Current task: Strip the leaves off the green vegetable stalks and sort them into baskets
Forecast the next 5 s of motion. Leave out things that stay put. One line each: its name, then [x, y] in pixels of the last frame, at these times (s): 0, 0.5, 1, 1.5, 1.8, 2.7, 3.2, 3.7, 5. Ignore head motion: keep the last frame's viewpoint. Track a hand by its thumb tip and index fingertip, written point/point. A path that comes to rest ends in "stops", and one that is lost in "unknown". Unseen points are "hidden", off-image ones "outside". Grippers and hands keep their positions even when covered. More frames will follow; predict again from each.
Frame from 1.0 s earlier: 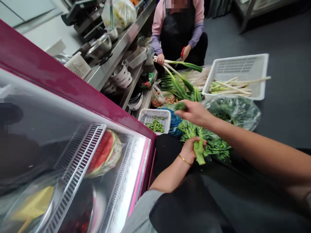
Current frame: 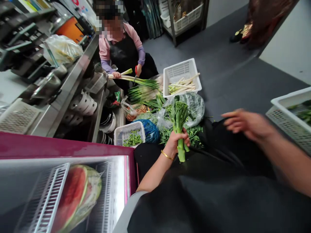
bunch of thick broccolini stalks: [179, 128] [166, 137] [163, 138] [159, 138] [160, 134] [162, 132] [153, 129] [159, 134] [162, 136]
left hand: [187, 137]/[186, 132] [171, 147]/[167, 143] [163, 146]/[164, 142] [169, 145]/[164, 142] [169, 144]/[166, 139] [166, 146]/[163, 140] [156, 140]/[155, 138] [162, 142]/[163, 139] [165, 146]/[162, 139]
right hand: [214, 117]/[210, 124] [170, 128]/[176, 132] [176, 130]/[177, 134] [139, 123]/[154, 124] [166, 131]/[172, 132] [172, 132]/[170, 127] [177, 149]/[178, 151] [157, 125]/[163, 131] [163, 122]/[173, 129]

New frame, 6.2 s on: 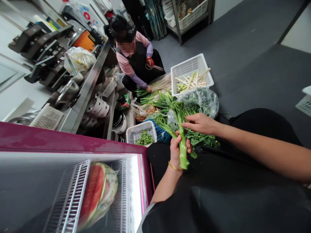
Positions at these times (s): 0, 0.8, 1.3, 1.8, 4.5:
bunch of thick broccolini stalks: [180, 133] [180, 129] [180, 131] [180, 135] [208, 115]
left hand: [180, 135]/[182, 135] [185, 135]/[179, 132] [184, 137]/[182, 132] [177, 138]/[188, 138] [214, 118]/[210, 119]
right hand: [182, 124]/[190, 128] [184, 123]/[193, 126] [188, 145]/[185, 143] [183, 122]/[191, 124] outside/[298, 93]

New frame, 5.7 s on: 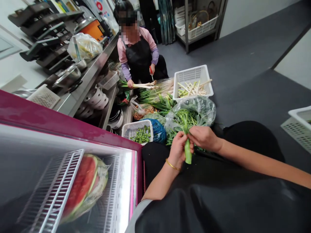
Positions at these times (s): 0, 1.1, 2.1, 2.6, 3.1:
bunch of thick broccolini stalks: [186, 136] [179, 136] [181, 138] [179, 136] [187, 141]
left hand: [188, 135]/[186, 137] [177, 131]/[180, 134] [180, 129]/[183, 132] [179, 130]/[183, 134] [184, 131]/[185, 134]
right hand: [188, 134]/[193, 138] [202, 150]/[208, 146] [191, 157]/[190, 152] [187, 140]/[186, 141] [186, 133]/[188, 135]

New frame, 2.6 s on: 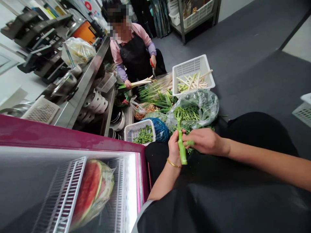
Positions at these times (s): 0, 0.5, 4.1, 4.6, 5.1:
bunch of thick broccolini stalks: [180, 137] [189, 141] hidden hidden hidden
right hand: [189, 141]/[188, 142] [187, 134]/[190, 135] [236, 111]/[237, 113] [232, 109]/[233, 112] [237, 97]/[238, 97]

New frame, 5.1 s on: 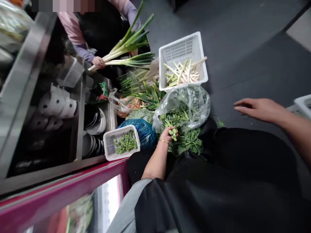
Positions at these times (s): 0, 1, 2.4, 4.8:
bunch of leafy broccolini stalks: [172, 127] [137, 147] [135, 175] hidden
slender broccolini stalk: hidden [201, 156] [149, 169] hidden
left hand: [175, 127]/[174, 128] [147, 164]/[149, 156] [141, 198]/[148, 186] unknown
right hand: [233, 111]/[234, 108] [211, 175]/[211, 166] [186, 182]/[189, 175] [163, 172]/[175, 170]

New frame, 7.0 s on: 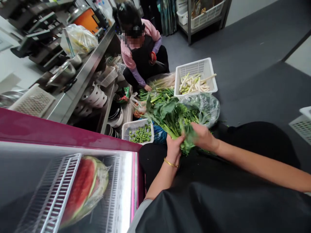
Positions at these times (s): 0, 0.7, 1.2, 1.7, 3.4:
bunch of leafy broccolini stalks: [171, 120] [168, 121] [162, 125] [168, 127] [169, 123]
left hand: [185, 135]/[179, 130] [185, 137]/[178, 130] [174, 138]/[172, 134] [186, 142]/[184, 139] [183, 141]/[180, 134]

